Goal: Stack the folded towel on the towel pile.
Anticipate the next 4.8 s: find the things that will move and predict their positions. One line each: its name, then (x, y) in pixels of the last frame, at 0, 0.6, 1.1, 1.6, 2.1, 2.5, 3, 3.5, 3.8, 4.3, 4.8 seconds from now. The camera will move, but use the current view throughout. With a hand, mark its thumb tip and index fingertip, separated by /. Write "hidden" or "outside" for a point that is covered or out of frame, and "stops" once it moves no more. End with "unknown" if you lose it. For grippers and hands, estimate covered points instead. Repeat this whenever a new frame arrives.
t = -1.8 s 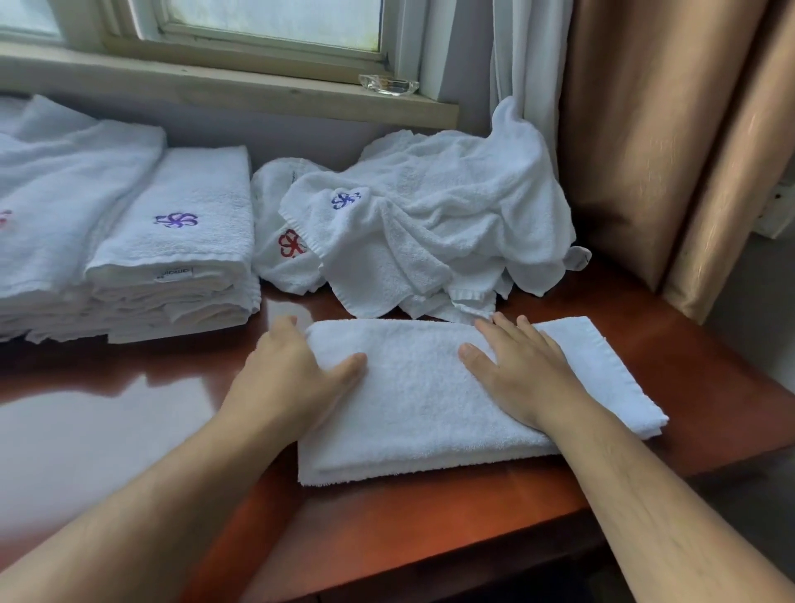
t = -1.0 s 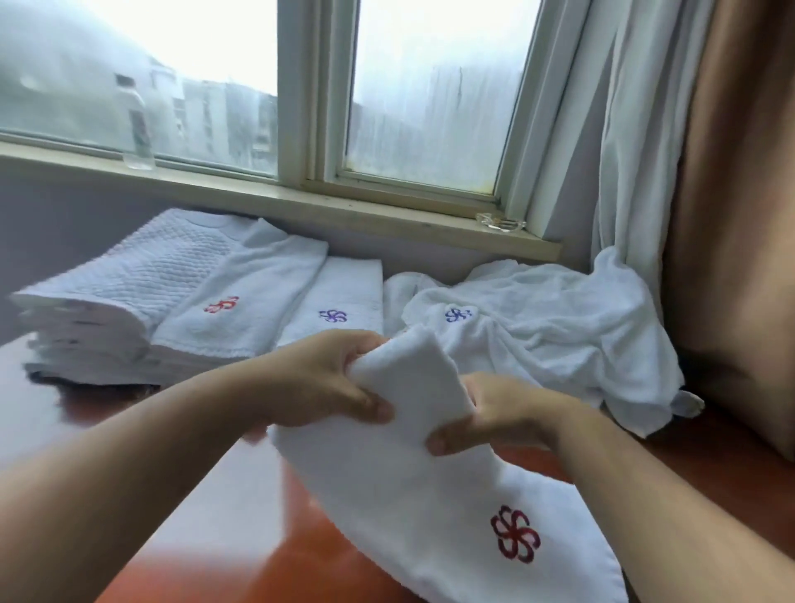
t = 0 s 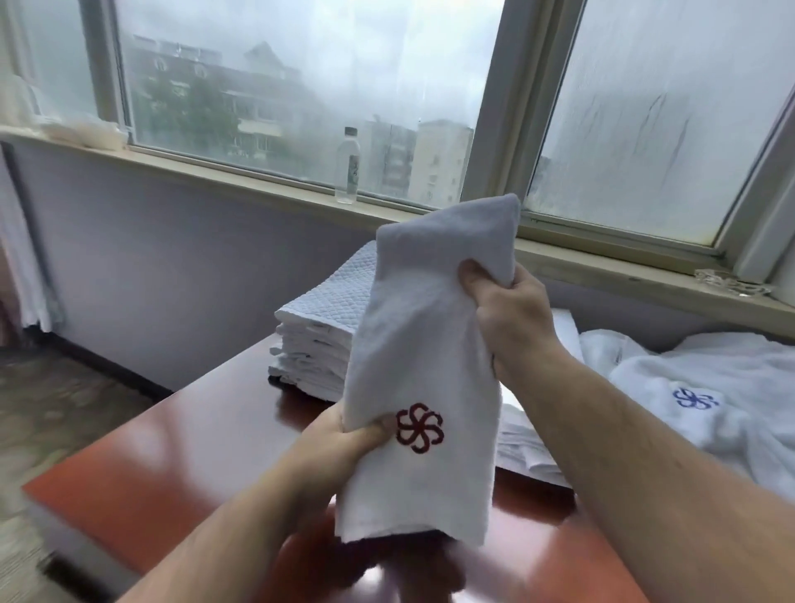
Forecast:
folded white towel with red flower logo: (429, 367) (369, 273) (358, 298) (370, 294) (370, 301) (376, 281) stops
white towel with purple flower logo: (720, 416) (720, 416) (720, 416) (720, 416) (720, 416) (720, 416) (720, 416) (720, 416) (720, 416) (720, 416) (751, 475)
left hand: (399, 420)/(407, 410) (335, 267)/(331, 283) (324, 275)/(321, 284) (333, 269)/(322, 271) (394, 314)/(368, 266) (395, 324)/(375, 282) (658, 434)/(654, 406) (738, 508)/(727, 443) (729, 484)/(712, 423) (729, 452)/(652, 408) (652, 461)/(684, 426)
right hand: (461, 262)/(456, 262) (407, 216)/(409, 238) (404, 248)/(405, 258) (435, 259)/(440, 272) (403, 260)/(414, 254) (447, 329)/(448, 319) (757, 454)/(735, 464) outside outside outside outside

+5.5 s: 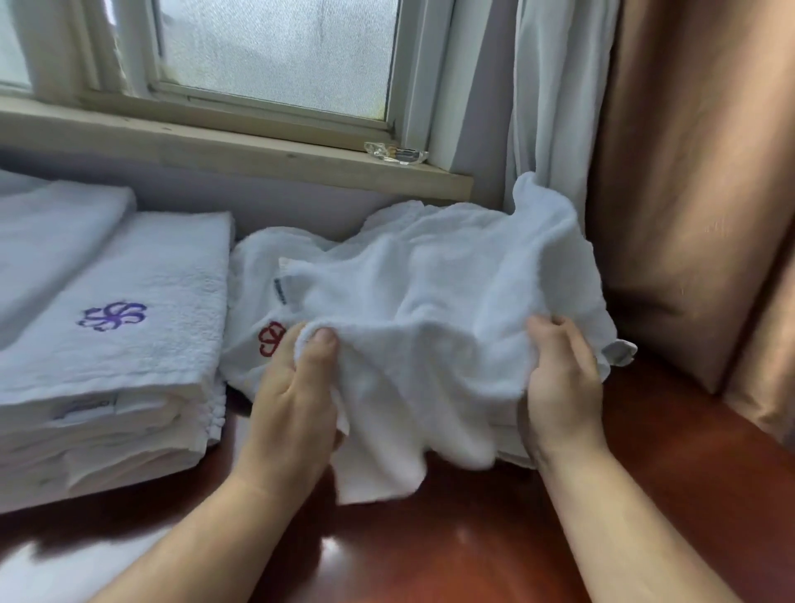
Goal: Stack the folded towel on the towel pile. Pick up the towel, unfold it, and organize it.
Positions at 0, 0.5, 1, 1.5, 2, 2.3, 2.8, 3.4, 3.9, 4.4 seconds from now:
white towel with purple flower logo: (447, 342) (456, 395) (446, 410) (427, 424) (440, 434) (447, 468) (490, 334) outside outside outside
left hand: (328, 334)/(355, 350) (421, 393)/(374, 302) (381, 408)/(385, 370) (386, 419)/(358, 395) (374, 401)/(364, 388) (426, 513)/(423, 401) (300, 340)/(318, 285) outside (344, 539)/(305, 533) (217, 540)/(197, 481)
right hand: (529, 316)/(514, 324) (484, 336)/(471, 371) (476, 322)/(499, 292) (452, 364)/(470, 390) (509, 329)/(482, 369) (444, 360)/(483, 393) (574, 288)/(550, 286) (662, 452)/(602, 400) (437, 499)/(493, 556) (277, 565)/(318, 515)

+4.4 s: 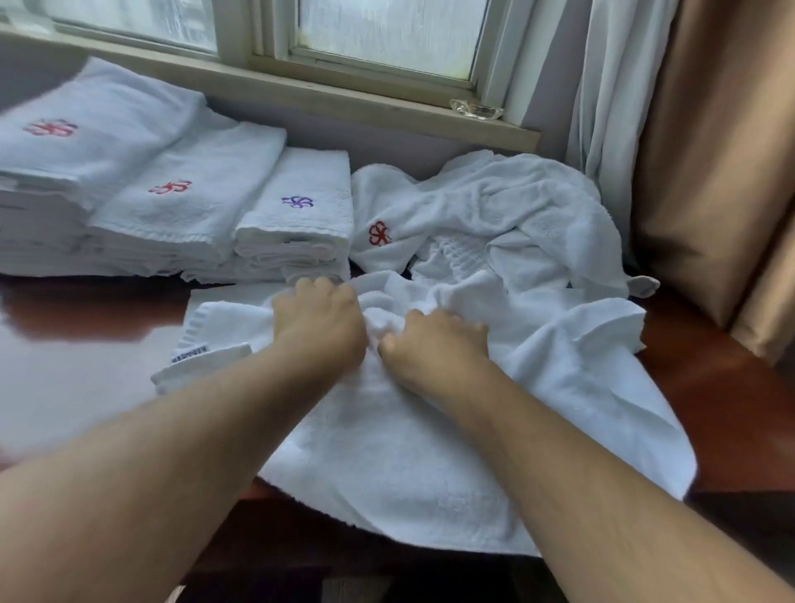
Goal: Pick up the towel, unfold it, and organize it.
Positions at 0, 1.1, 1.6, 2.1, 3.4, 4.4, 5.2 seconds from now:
white towel with purple flower logo: (441, 416) (381, 436) (388, 421) (381, 418) (423, 410) (437, 411) (443, 420)
left hand: (357, 317)/(344, 293) (200, 350)/(191, 364) (276, 339)/(246, 305) (252, 337)/(239, 313) (467, 303)/(475, 288) (471, 293)/(488, 290) (496, 332)/(488, 298)
right hand: (388, 332)/(406, 328) (280, 340)/(288, 342) (355, 334)/(389, 329) (414, 321)/(412, 320) (582, 308)/(596, 318) (577, 264)/(571, 287) (601, 246)/(589, 241)

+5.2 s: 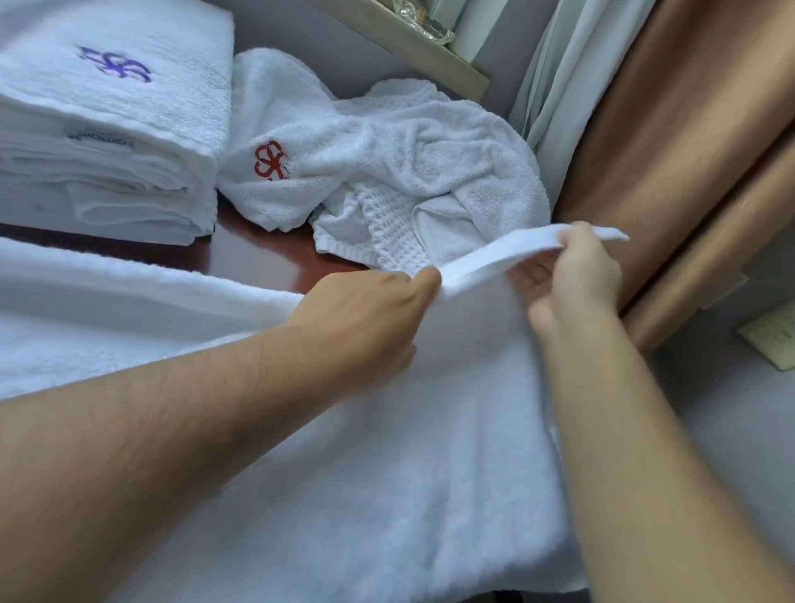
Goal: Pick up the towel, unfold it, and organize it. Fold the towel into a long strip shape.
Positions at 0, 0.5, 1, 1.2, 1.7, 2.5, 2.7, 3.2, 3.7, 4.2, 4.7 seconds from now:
white towel with purple flower logo: (335, 441) (339, 453) (341, 438) (339, 444) (346, 452) (346, 465) (349, 471) (350, 473) (351, 483) (344, 455) (285, 468)
left hand: (421, 334)/(417, 289) (437, 354)/(436, 331) (393, 319)/(395, 301) (411, 318)/(416, 291) (437, 358)/(448, 332) (470, 338)/(453, 326) (463, 392)/(470, 366) (456, 392)/(442, 377) (460, 415)/(474, 397) (442, 396)/(453, 387) (192, 382)/(174, 299)
right hand: (551, 242)/(541, 233) (519, 308)/(510, 308) (524, 307)/(524, 323) (530, 309)/(532, 324) (509, 332)/(501, 342) (537, 331)/(526, 329) (579, 347)/(563, 351) (593, 369)/(580, 382) (574, 363)/(580, 334) (486, 330)/(508, 318) (437, 305)/(450, 337)

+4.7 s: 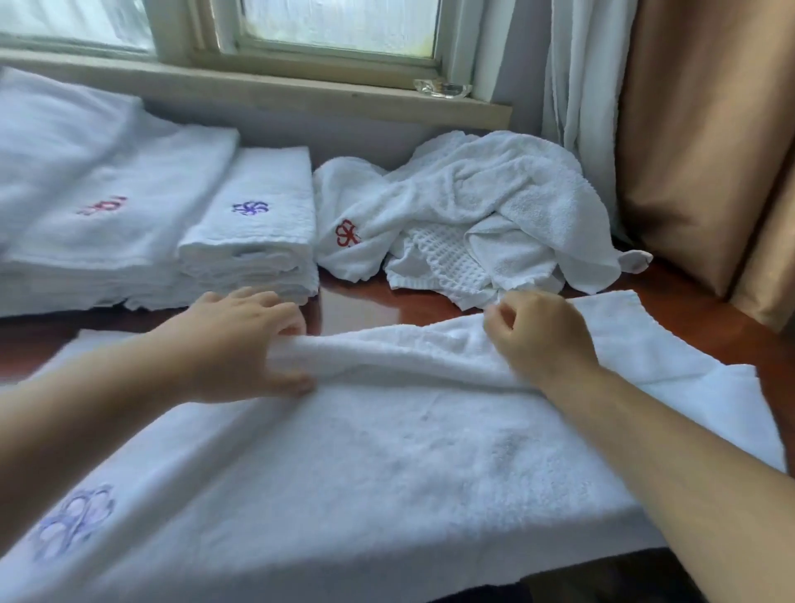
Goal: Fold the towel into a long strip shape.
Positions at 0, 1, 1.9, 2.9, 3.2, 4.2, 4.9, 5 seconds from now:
white towel with purple flower logo: (391, 448) (305, 440) (300, 436) (299, 447) (315, 440) (364, 440) (390, 427) (402, 420)
left hand: (318, 384)/(302, 338) (139, 335)/(147, 314) (132, 364)/(104, 356) (30, 390)/(78, 406) (167, 430)/(172, 369) (307, 397)/(299, 390) (448, 365)/(467, 341) (489, 367)/(509, 325)
right hand: (492, 306)/(510, 329) (299, 326)/(288, 319) (226, 359)/(258, 340) (211, 408)/(236, 403) (292, 383)/(277, 366) (452, 353)/(453, 345) (635, 362)/(610, 320) (637, 362)/(612, 321)

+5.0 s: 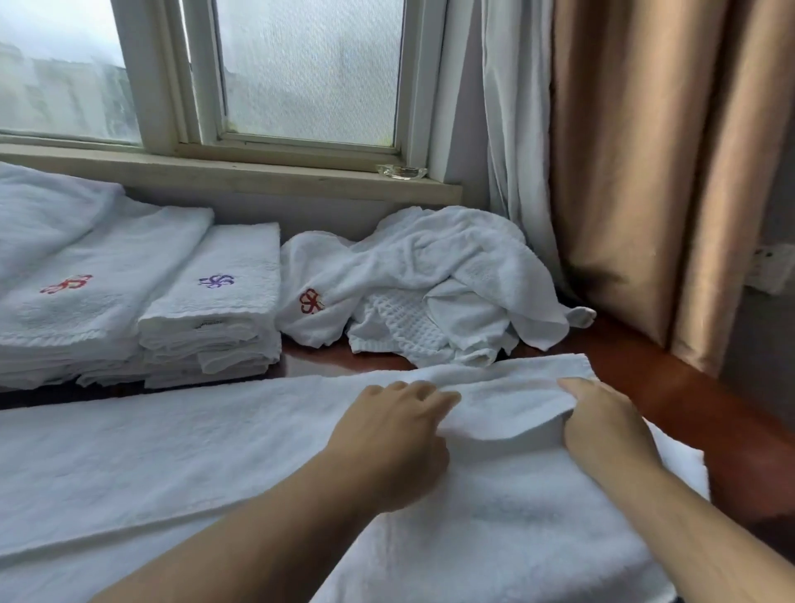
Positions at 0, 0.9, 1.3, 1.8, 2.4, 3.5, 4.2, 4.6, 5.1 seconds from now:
white towel with purple flower logo: (360, 491) (384, 451) (397, 441) (399, 440) (394, 479) (368, 497) (374, 443) (412, 442) (388, 446)
left hand: (440, 428)/(458, 385) (480, 449)/(486, 387) (483, 448)/(497, 392) (494, 449)/(498, 393) (505, 441)/(499, 401) (643, 602)/(585, 536) (526, 436)/(490, 425) (441, 384)/(457, 367) (428, 428)/(414, 388)
right hand: (584, 415)/(559, 376) (616, 398)/(608, 367) (568, 404)/(607, 399) (693, 443)/(679, 402) (590, 414)/(582, 396) (677, 533)/(675, 505) (637, 384)/(636, 384) (581, 356)/(586, 358) (454, 406)/(469, 409)

